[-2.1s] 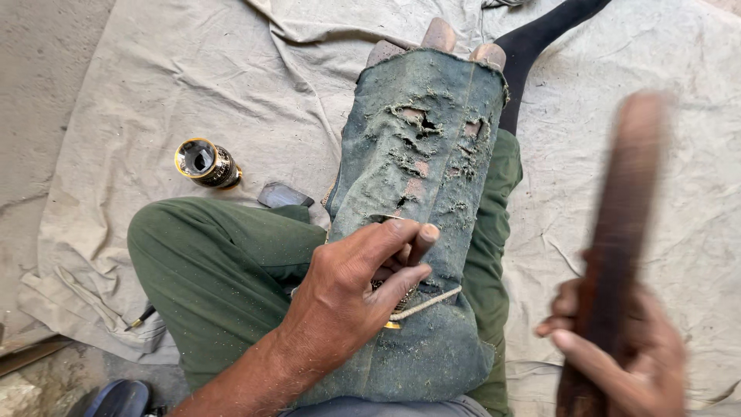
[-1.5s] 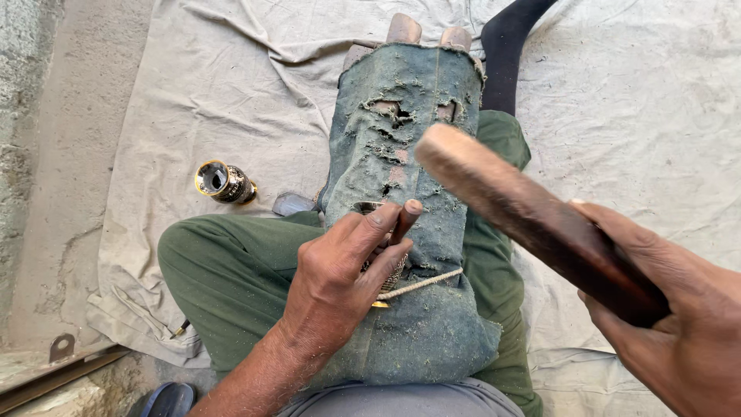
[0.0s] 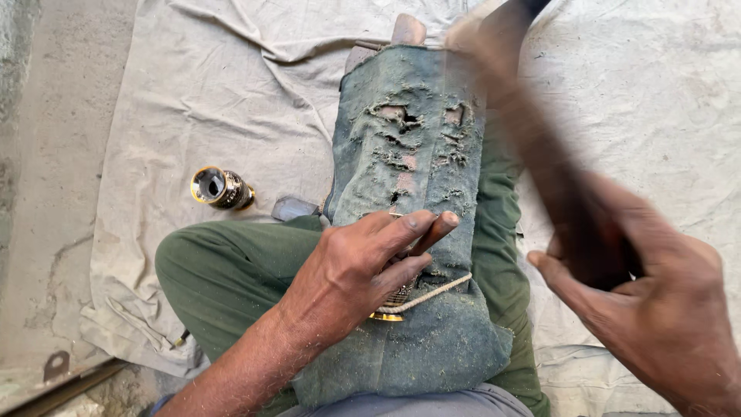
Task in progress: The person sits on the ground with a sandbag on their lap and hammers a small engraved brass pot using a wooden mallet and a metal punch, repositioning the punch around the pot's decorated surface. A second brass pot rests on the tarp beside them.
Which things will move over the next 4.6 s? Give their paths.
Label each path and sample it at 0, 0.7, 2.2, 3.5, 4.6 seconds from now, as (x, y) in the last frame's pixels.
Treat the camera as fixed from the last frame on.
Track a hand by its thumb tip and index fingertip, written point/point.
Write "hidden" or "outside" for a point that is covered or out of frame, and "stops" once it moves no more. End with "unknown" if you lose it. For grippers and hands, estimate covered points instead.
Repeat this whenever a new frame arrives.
wooden mallet stick: (546, 162) (555, 164) (633, 234) (601, 241) (603, 270)
metal punch: (426, 239) (436, 241) (444, 224) (391, 212) (455, 253)
left hand: (424, 263)/(432, 218) (425, 269)/(443, 213) (436, 259)/(460, 202) (404, 253)/(408, 191) (448, 281)/(467, 232)
right hand: (542, 264)/(570, 181) (550, 271)/(574, 190) (571, 301)/(584, 271) (564, 292)/(575, 257) (604, 337)/(643, 311)

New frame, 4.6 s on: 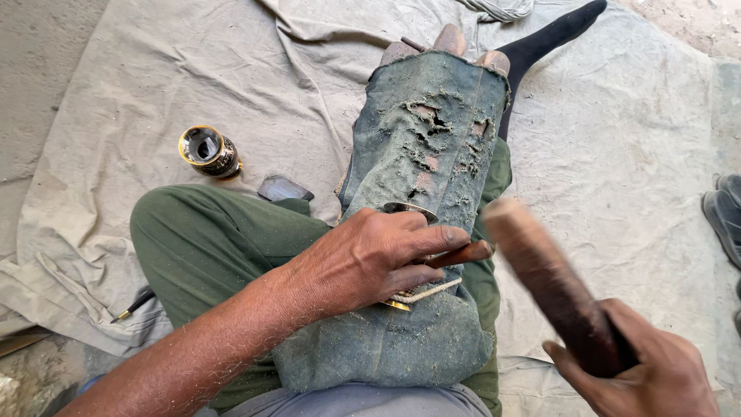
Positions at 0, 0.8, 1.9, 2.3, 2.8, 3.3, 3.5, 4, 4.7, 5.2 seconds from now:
wooden mallet stick: (558, 292) (691, 326) (714, 381) (656, 373) (737, 406) (701, 397) (717, 406) (569, 361) (703, 309) (594, 279)
metal punch: (452, 256) (467, 263) (471, 277) (471, 280) (473, 283) (473, 286) (475, 287) (480, 282) (460, 247) (468, 248)
left hand: (440, 282)/(467, 238) (453, 292)/(488, 245) (451, 305)/(503, 258) (448, 306)/(503, 263) (449, 306)/(504, 268) (451, 308)/(509, 276) (448, 307)/(505, 275) (460, 294)/(511, 271) (455, 271)/(483, 221) (451, 273)/(489, 224)
right hand: (552, 351)/(585, 331) (573, 382)/(604, 371) (581, 394)/(609, 390) (575, 395)/(603, 401) (572, 398)/(598, 397) (566, 400)/(592, 395) (556, 401)/(581, 394) (507, 389)/(532, 378) (591, 352)/(618, 335) (576, 346)/(614, 320)

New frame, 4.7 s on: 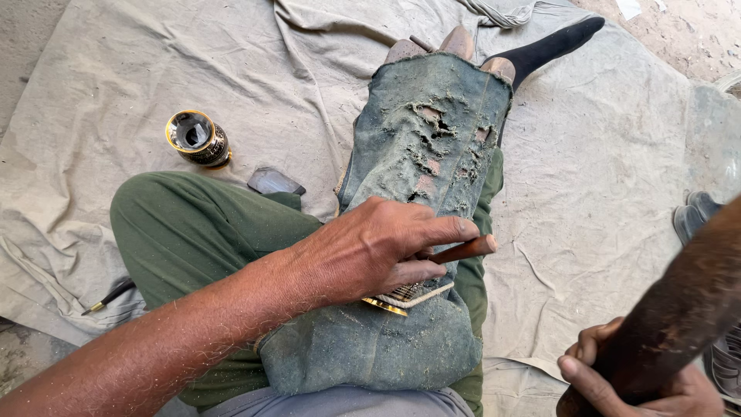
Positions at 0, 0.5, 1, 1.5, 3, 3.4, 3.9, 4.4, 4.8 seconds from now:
wooden mallet stick: (674, 319) (576, 286) (642, 308) (692, 349) (728, 414) (618, 377) outside (552, 367) (560, 330)
metal punch: (455, 253) (463, 254) (469, 260) (470, 266) (473, 276) (469, 277) (472, 277) (467, 280) (474, 245)
left hand: (449, 276)/(480, 227) (444, 277)/(484, 230) (445, 290)/(493, 241) (447, 294)/(500, 252) (446, 297)/(506, 264) (444, 298)/(505, 265) (446, 298)/(501, 264) (440, 296)/(498, 270) (453, 275)/(487, 234)
right hand: (568, 357)/(594, 341) (556, 351)/(593, 327) (566, 364)/(601, 349) (564, 380)/(597, 366) (568, 386)/(593, 392) (556, 391)/(583, 387) (576, 382)/(609, 389) (525, 398)/(552, 382) (531, 381)/(548, 356)

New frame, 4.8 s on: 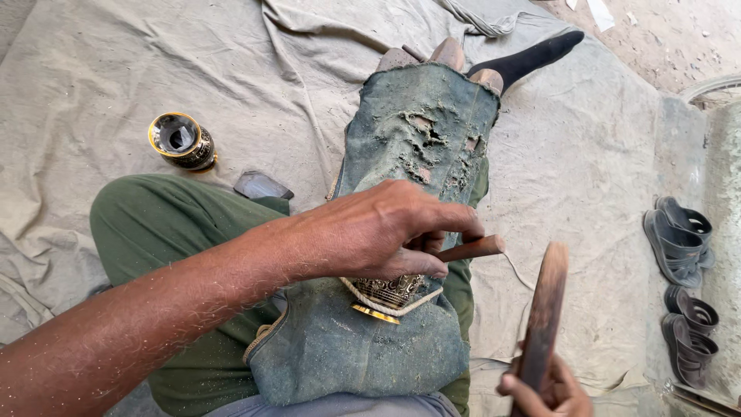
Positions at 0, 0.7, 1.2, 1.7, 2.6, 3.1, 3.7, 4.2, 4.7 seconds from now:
wooden mallet stick: (541, 330) (651, 345) (600, 342) (641, 376) (614, 386) outside outside (582, 400) (571, 363)
metal punch: (463, 251) (463, 271) (466, 279) (466, 289) (469, 299) (470, 300) (469, 301) (466, 304) (484, 266)
left hand: (442, 281)/(476, 241) (440, 295)/(495, 253) (439, 301)/(501, 270) (433, 311)/(488, 280) (433, 312)/(488, 293) (434, 311)/(491, 295) (439, 316)/(501, 300) (433, 320)/(496, 302) (468, 295)/(522, 269)
right hand: (513, 380)/(529, 356) (556, 358)/(576, 339) (565, 363)/(579, 341) (574, 359)/(584, 365) (569, 379)/(593, 376) (565, 386)/(595, 375) (577, 381)/(607, 388) (554, 387)/(571, 388) (504, 371)/(522, 364)

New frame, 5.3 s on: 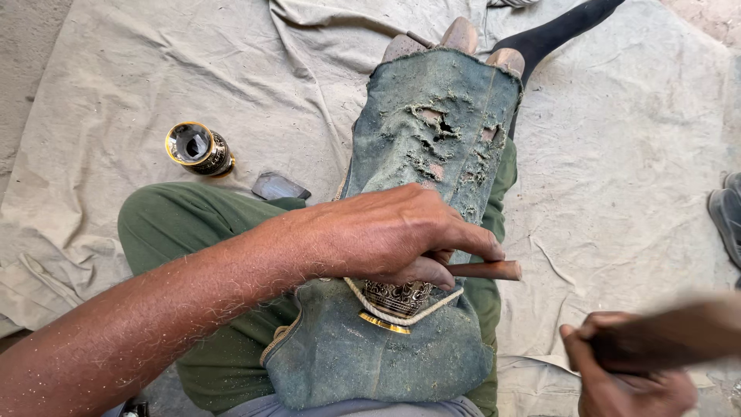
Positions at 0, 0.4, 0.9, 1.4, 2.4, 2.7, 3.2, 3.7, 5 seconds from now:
wooden mallet stick: (660, 339) (576, 310) (653, 313) (679, 309) (598, 253) (576, 268) (664, 236) (555, 274) (477, 284)
metal punch: (475, 270) (471, 273) (453, 265) (453, 253) (445, 253) (445, 259) (447, 256) (371, 248) (326, 243)
engraved brass pot: (396, 293) (396, 293) (396, 293) (396, 293) (396, 293) (396, 293) (396, 293) (396, 293) (392, 273)
left hand: (450, 295)/(508, 255) (443, 300)/(495, 260) (448, 293)/(476, 257) (439, 282)/(475, 234) (439, 284)/(466, 228) (436, 289)/(465, 234) (429, 290)/(465, 241) (374, 280)/(379, 229) (334, 273)/(333, 222)
right hand: (567, 333)/(595, 317) (579, 338)/(593, 325) (581, 323)/(602, 306) (609, 318)/(621, 286) (605, 309)/(624, 288) (609, 306)/(614, 284) (615, 312)/(636, 274) (488, 326)/(499, 288) (425, 329)/(435, 278)

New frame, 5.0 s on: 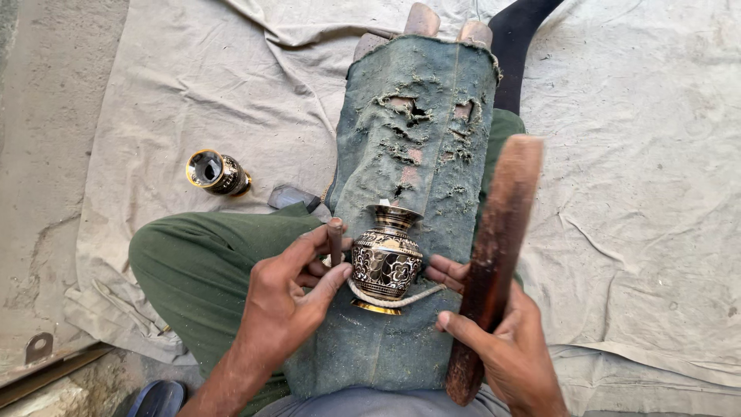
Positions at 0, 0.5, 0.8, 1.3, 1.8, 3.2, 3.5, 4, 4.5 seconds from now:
wooden mallet stick: (496, 269) (513, 263) (586, 277) (572, 279) (589, 278) (581, 317) (576, 317) (652, 344) (562, 347)
metal punch: (336, 243) (348, 232) (426, 225) (451, 244) (447, 243) (460, 251) (463, 255) (468, 260) (469, 266)
engraved brass pot: (386, 262) (384, 288) stops
left hand: (347, 271)/(339, 223) (364, 271)/(354, 214) (425, 261)/(447, 206) (436, 271)/(474, 227) (431, 271)/(465, 222) (439, 278)/(485, 236) (435, 281)/(493, 241) (443, 284)/(500, 241) (445, 288)/(506, 250)
right hand: (445, 319)/(453, 267) (459, 301)/(474, 263) (516, 345)/(556, 281) (527, 355)/(552, 312) (553, 341)/(579, 306) (535, 373)/(560, 349) (538, 373)/(561, 350) (549, 375)/(579, 370) (545, 390)/(567, 376)

